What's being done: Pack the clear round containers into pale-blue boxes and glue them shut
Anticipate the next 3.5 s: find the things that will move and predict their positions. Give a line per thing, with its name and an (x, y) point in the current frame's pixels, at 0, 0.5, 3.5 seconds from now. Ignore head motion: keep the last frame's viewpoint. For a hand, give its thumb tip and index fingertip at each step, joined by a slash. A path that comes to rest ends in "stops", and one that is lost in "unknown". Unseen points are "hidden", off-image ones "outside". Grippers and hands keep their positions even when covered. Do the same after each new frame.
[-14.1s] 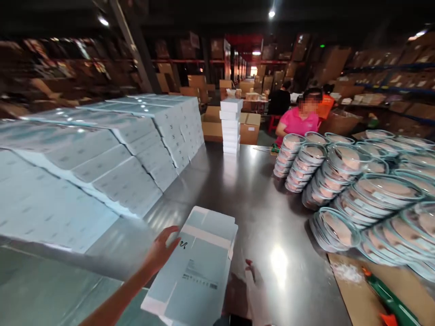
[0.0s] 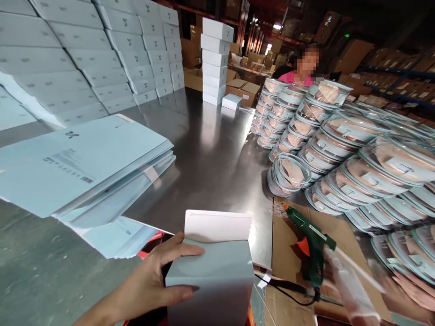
pale-blue carton box: (212, 276) (208, 278) (224, 235)
left hand: (191, 287)/(202, 253) (195, 271)/(183, 247) (196, 248)/(218, 195)

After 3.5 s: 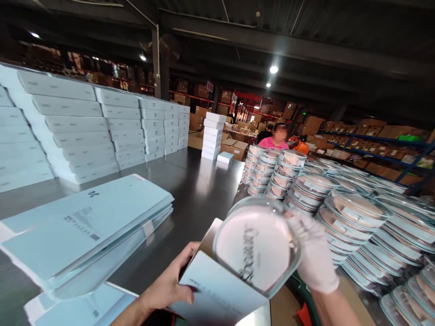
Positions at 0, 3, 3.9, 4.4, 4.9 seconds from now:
pale-blue carton box: (214, 290) (210, 279) (192, 270) (214, 193) (211, 205)
green hot glue gun: (302, 297) hidden (293, 295) hidden hidden
left hand: (190, 303)/(210, 248) (185, 299)/(200, 266) (177, 271)/(184, 257) (136, 238)/(141, 225) unknown

